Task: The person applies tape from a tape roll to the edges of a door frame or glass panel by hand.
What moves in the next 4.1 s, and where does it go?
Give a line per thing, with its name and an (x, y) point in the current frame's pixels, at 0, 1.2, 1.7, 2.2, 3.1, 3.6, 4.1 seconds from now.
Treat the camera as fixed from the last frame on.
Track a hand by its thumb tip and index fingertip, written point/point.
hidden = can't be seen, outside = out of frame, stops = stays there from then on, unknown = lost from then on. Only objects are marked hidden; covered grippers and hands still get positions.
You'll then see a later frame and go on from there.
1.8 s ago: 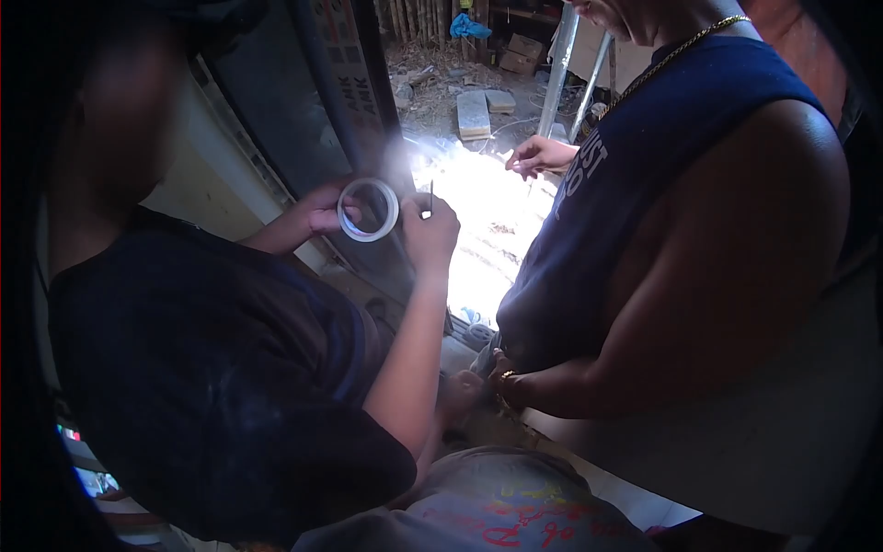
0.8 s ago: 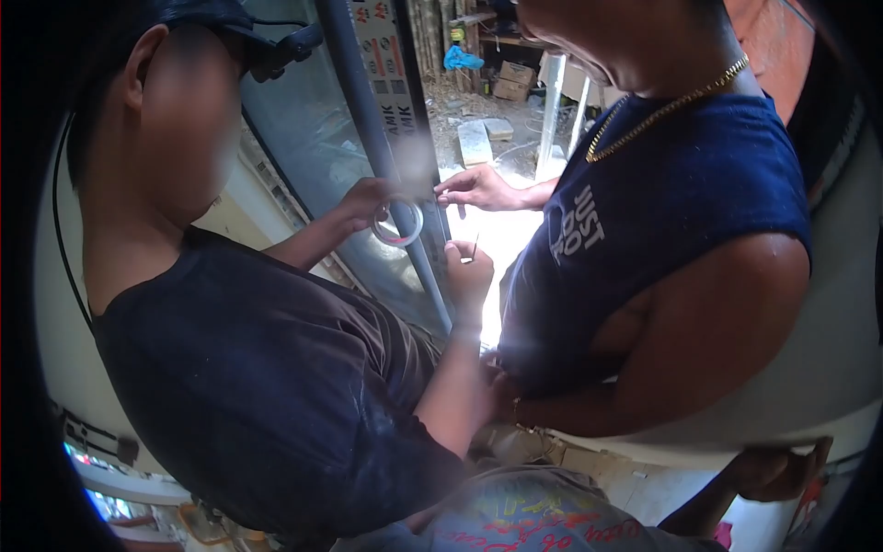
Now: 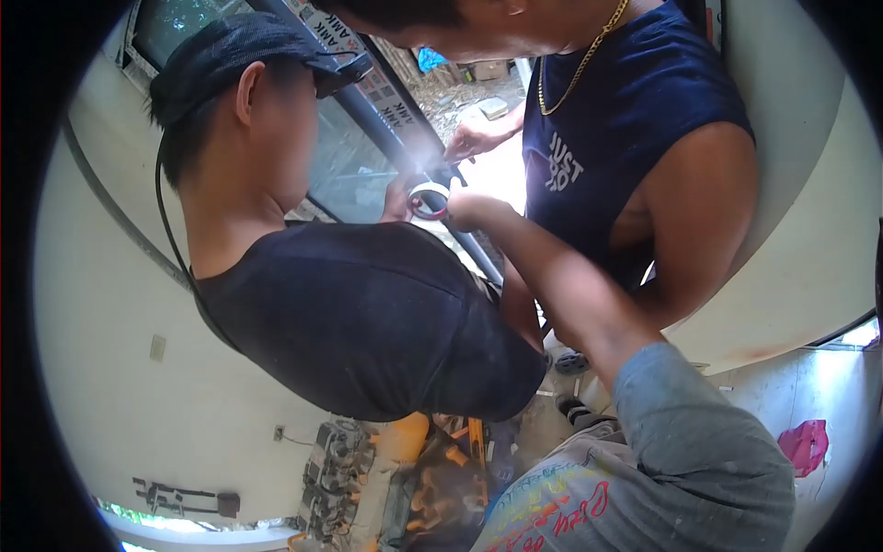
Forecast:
left hand: (500, 475)/(500, 472) (498, 487)/(502, 488) (509, 512)/(510, 512) (530, 499)/(528, 499) (561, 482)/(561, 486) stops
right hand: (452, 209)/(458, 186) (454, 217)/(459, 202) (747, 343)/(760, 313) unknown

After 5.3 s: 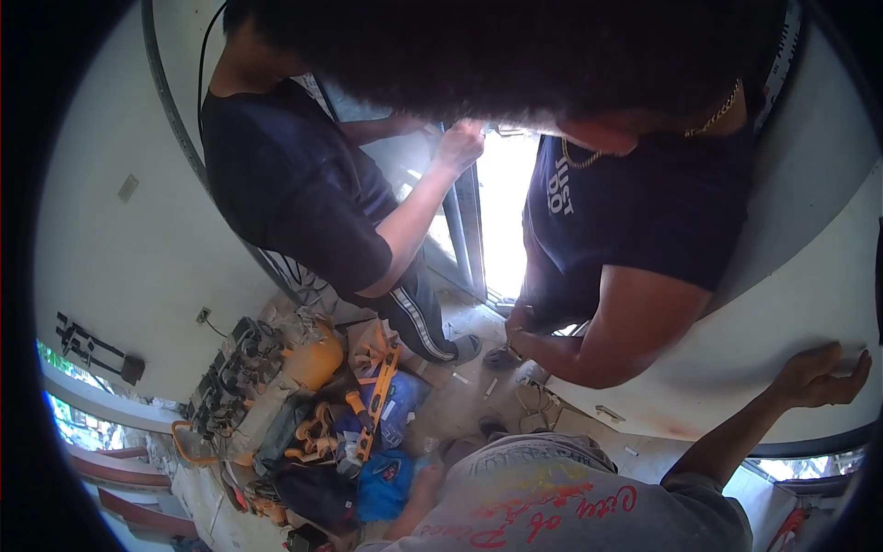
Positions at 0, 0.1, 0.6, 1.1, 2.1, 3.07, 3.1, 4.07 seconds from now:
left hand: (442, 465)/(437, 467) (442, 465)/(438, 467) (439, 464)/(440, 467) (410, 470)/(412, 471) (377, 476)/(380, 478) (376, 480)/(378, 480) stops

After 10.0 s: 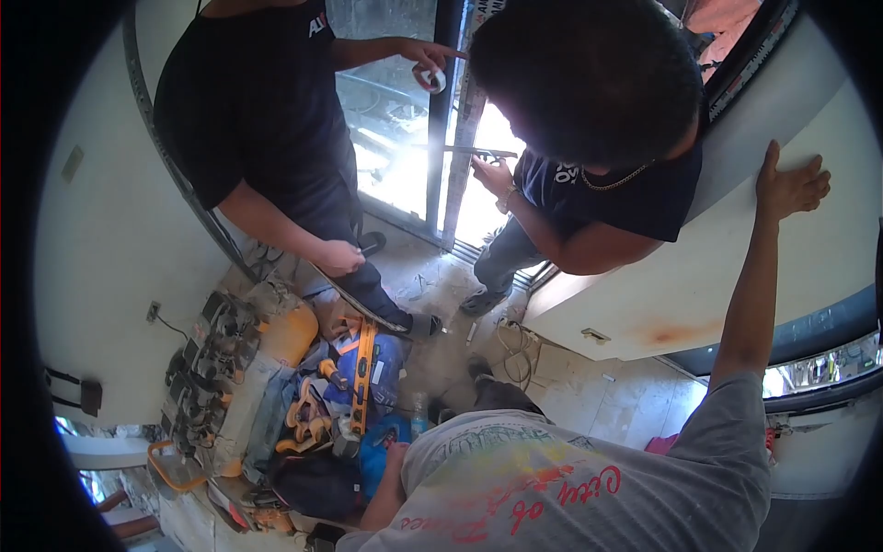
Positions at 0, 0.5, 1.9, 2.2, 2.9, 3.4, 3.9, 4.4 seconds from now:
left hand: (413, 445)/(411, 447) (413, 446)/(411, 448) (420, 451)/(419, 453) (423, 446)/(421, 447) (485, 437)/(482, 439) (498, 445)/(494, 445) (504, 449)/(500, 451) (507, 449)/(503, 451)
right hand: (771, 138)/(818, 156) (769, 137)/(819, 156) (770, 140)/(816, 156) (770, 150)/(816, 162) (774, 240)/(796, 235) stops

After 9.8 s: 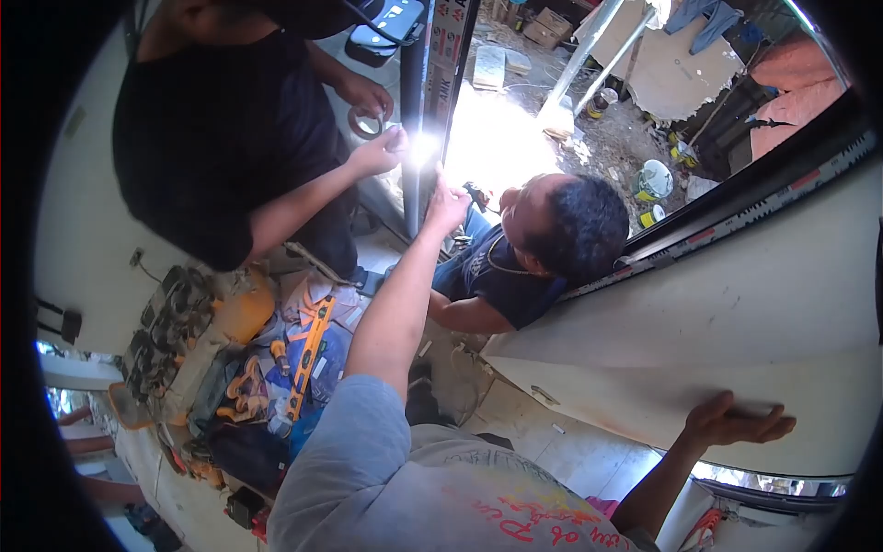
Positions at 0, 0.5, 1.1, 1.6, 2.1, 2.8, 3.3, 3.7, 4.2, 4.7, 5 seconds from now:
left hand: (464, 196)/(433, 166) (464, 162)/(435, 134) (476, 153)/(441, 142) (475, 161)/(437, 141) (475, 162)/(452, 146) (428, 278)/(423, 263) (415, 334)/(415, 336) (416, 137)/(415, 136) (432, 133)/(430, 133) (431, 132)/(432, 133) (420, 133)/(420, 131)
right hand: (737, 388)/(787, 401) (736, 392)/(787, 394) (735, 384)/(788, 394) (735, 393)/(785, 403) (736, 393)/(786, 401) (737, 391)/(786, 399) (737, 384)/(787, 393) (737, 392)/(785, 398) (737, 391)/(781, 395) (738, 378)/(780, 391) (573, 407)/(613, 377)

